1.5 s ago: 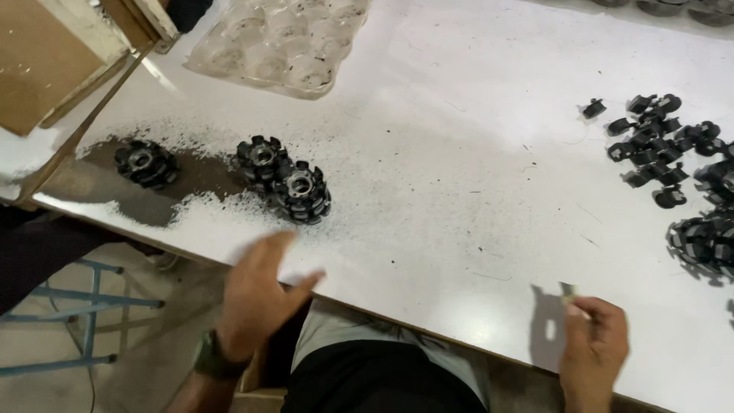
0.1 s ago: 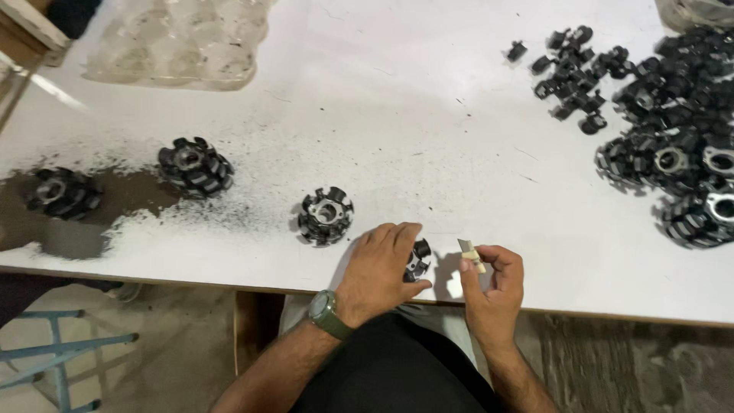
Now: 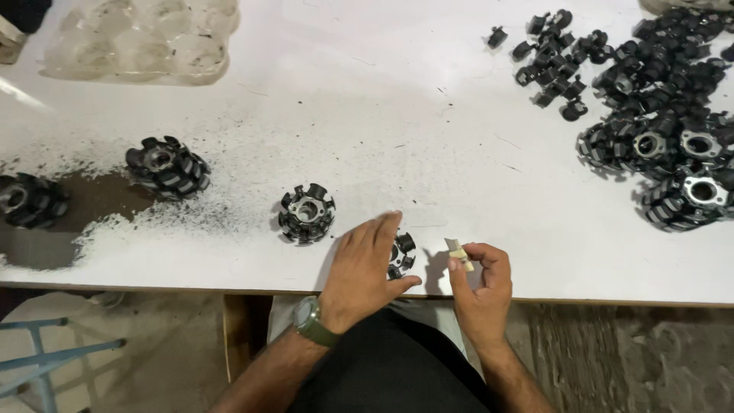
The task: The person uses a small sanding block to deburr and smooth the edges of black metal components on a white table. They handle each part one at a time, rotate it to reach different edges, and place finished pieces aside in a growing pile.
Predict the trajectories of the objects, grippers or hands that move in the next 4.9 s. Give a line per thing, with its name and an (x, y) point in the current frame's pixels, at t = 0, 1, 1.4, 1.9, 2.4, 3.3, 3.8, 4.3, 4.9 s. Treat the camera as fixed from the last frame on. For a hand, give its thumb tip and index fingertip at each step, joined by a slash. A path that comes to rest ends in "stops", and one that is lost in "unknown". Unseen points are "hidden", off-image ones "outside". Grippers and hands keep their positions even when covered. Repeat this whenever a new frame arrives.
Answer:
small blade-like deburring tool: (459, 255) (457, 253) (474, 254) (497, 247) (510, 232) (507, 245) (514, 240) (569, 208) (630, 173)
black metal stator core: (391, 254) (439, 231) (460, 226) (505, 208) (508, 199) (559, 178) (598, 158) (610, 162) (667, 137)
black metal stator core: (306, 211) (306, 211) (306, 211) (306, 211) (306, 211) (306, 211) (306, 211) (306, 211) (357, 173)
left hand: (418, 280)/(401, 214) (434, 252)/(429, 242) (439, 245)/(433, 240) (459, 232)/(453, 228) (453, 226)/(442, 211) (456, 218)/(451, 209) (458, 234)/(457, 218) (472, 241)/(473, 223) (408, 190)/(363, 88)
right hand: (455, 261)/(471, 247) (450, 255)/(454, 241) (466, 256)/(474, 239) (485, 249)/(489, 233) (495, 232)/(508, 216) (490, 246)/(499, 227) (495, 237)/(506, 222) (501, 236)/(508, 218) (616, 174)/(638, 161)

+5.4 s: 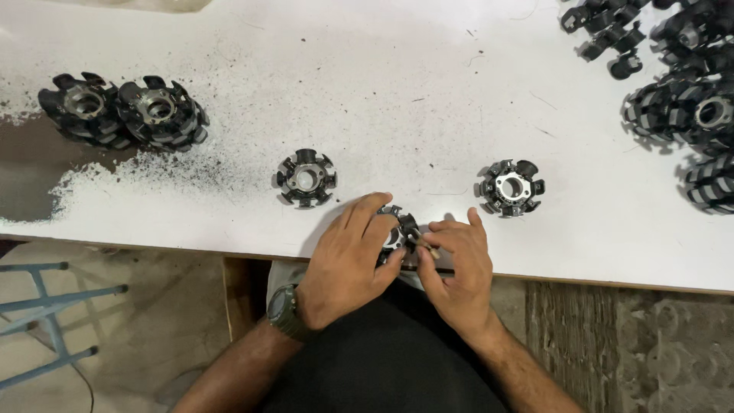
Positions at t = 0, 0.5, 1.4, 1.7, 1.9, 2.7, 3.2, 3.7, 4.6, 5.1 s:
small blade-like deburring tool: (430, 248) (428, 251) (438, 249) (441, 242) (450, 240) (448, 226) (445, 241) (449, 247) (529, 183) (425, 230)
black metal stator core: (391, 235) (398, 236) (410, 236) (412, 235) (410, 236) (418, 233) (420, 236) (426, 238) (511, 180) (530, 178)
black metal stator core: (305, 178) (305, 178) (305, 178) (305, 178) (305, 178) (305, 178) (305, 178) (305, 178) (390, 218) (383, 220)
left hand: (398, 253)/(390, 217) (398, 241)/(396, 231) (405, 236)/(402, 234) (409, 230)/(402, 226) (410, 234)/(398, 218) (408, 241)/(410, 228) (406, 228)/(405, 211) (405, 235)/(405, 223) (408, 253)/(386, 176) (355, 235)/(348, 225)
right hand: (423, 250)/(427, 241) (418, 251)/(421, 236) (430, 249)/(433, 236) (433, 244)/(435, 229) (440, 236)/(448, 227) (437, 227)/(443, 215) (432, 241)/(438, 227) (434, 244)/(439, 230) (518, 184)/(528, 180) (413, 230)/(417, 216)

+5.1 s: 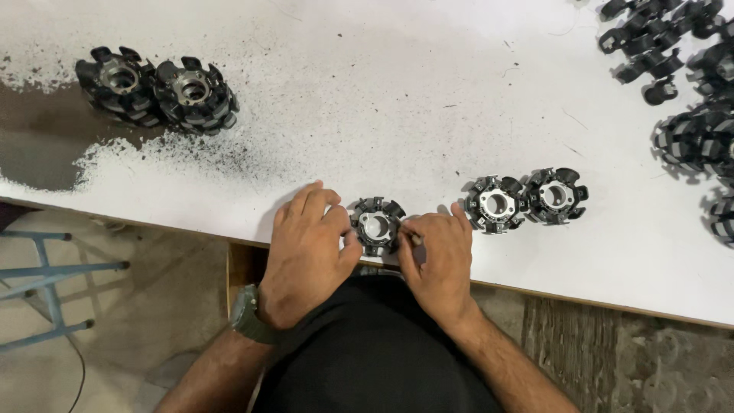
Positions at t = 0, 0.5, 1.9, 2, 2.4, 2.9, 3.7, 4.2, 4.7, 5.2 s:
small blade-like deburring tool: (413, 237) (410, 239) (403, 235) (407, 233) (412, 229) (416, 227) (411, 236) (411, 241) (445, 240) (522, 190)
black metal stator core: (376, 226) (380, 225) (381, 226) (381, 225) (378, 223) (381, 226) (386, 230) (390, 231) (430, 232) (506, 188)
black metal stator core: (192, 88) (192, 88) (192, 88) (192, 88) (192, 88) (192, 88) (192, 88) (192, 88) (192, 88) (226, 102)
left hand: (352, 236)/(346, 227) (381, 228)/(377, 214) (382, 222)/(376, 222) (378, 221)/(372, 218) (378, 220)/(369, 203) (370, 213)/(371, 202) (374, 218)/(374, 208) (371, 231)/(372, 222) (334, 184)/(310, 163) (261, 126)/(221, 64)
right hand: (402, 237)/(407, 225) (402, 238)/(404, 223) (400, 238)/(398, 225) (401, 237)/(402, 224) (404, 229)/(409, 219) (404, 226)/(409, 217) (399, 237)/(401, 224) (401, 238)/(403, 227) (433, 236)/(437, 226) (512, 188)/(521, 184)

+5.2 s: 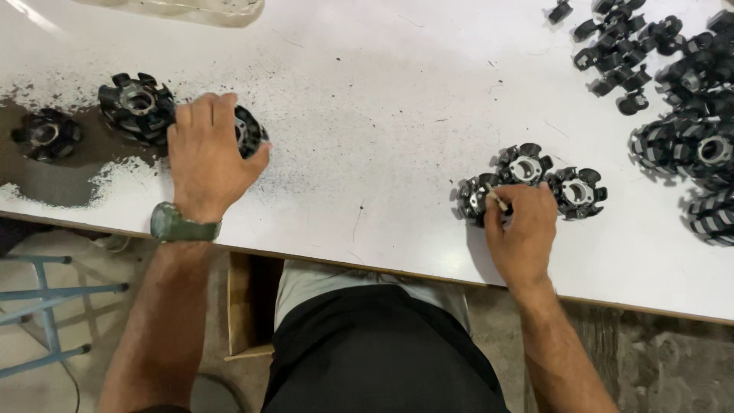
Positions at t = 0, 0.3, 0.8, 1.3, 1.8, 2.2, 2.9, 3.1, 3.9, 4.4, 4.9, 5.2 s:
small blade-like deburring tool: (498, 201) (488, 214) (451, 242) (425, 253) (422, 248) (426, 251) (430, 243) (428, 242) (424, 253) (424, 256) stops
black metal stator core: (233, 130) (313, 183) (400, 245) (398, 243) (399, 242) (401, 244) (397, 242) (393, 242) (399, 246) stops
left hand: (263, 149)/(229, 97) (334, 217)/(331, 133) (406, 267)/(409, 235) (397, 246)/(395, 234) (403, 241)/(399, 238) (400, 245)/(396, 241) (395, 242)/(384, 230) (394, 238)/(387, 226) (388, 232)/(388, 222) (386, 243)/(387, 228) (388, 244)/(387, 232) (386, 247)/(385, 237)
right hand: (490, 200)/(497, 195) (482, 216)/(496, 207) (447, 247)/(457, 238) (416, 253)/(421, 240) (416, 248)/(419, 237) (418, 252)/(421, 241) (422, 240)/(429, 232) (418, 241)/(425, 231) (415, 253)/(420, 242) (414, 255)/(417, 243) stops

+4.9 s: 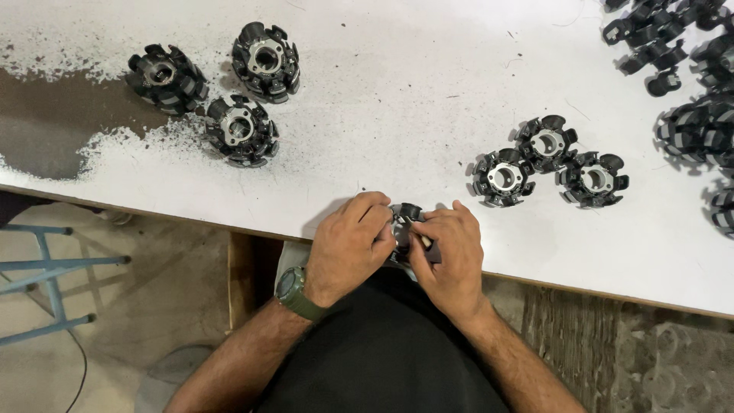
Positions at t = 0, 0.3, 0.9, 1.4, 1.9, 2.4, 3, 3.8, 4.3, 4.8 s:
small blade-like deburring tool: (424, 241) (420, 242) (475, 232) (507, 186) (439, 239) (422, 240) (425, 239) (429, 242) stops
black metal stator core: (400, 233) (400, 233) (457, 226) (491, 186) (509, 187) stops
black metal stator core: (239, 127) (239, 127) (239, 127) (335, 187) (393, 227) (396, 231) (398, 230) stops
left hand: (386, 227)/(386, 215) (384, 230)/(384, 220) (294, 141)/(233, 110) (343, 208)/(348, 125) (398, 237)/(398, 216) (397, 240)/(396, 228) (403, 232)/(399, 227) (399, 233)/(398, 222) (405, 229)/(399, 224) (398, 231)/(393, 229)
right hand: (412, 238)/(418, 226) (407, 238)/(412, 229) (463, 225)/(470, 218) (501, 184)/(512, 177) (437, 245)/(446, 235) (414, 243)/(417, 228) (416, 238)/(421, 227) (418, 243)/(424, 231) stops

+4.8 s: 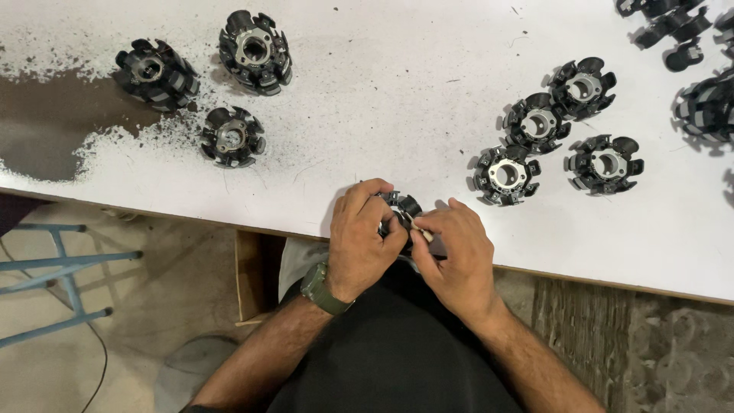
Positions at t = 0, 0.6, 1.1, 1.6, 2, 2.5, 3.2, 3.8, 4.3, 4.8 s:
small blade-like deburring tool: (423, 233) (424, 232) (431, 233) (423, 235) (424, 234) (430, 234) (426, 232) (428, 220) (422, 231) (477, 231)
left hand: (393, 221)/(388, 220) (390, 225)/(390, 216) (399, 218)/(393, 210) (396, 219)/(396, 207) (397, 219)/(395, 208) (390, 219)/(387, 214) (382, 212)/(378, 194) (392, 225)/(395, 213) (382, 215)/(383, 206) (380, 220)/(382, 212)

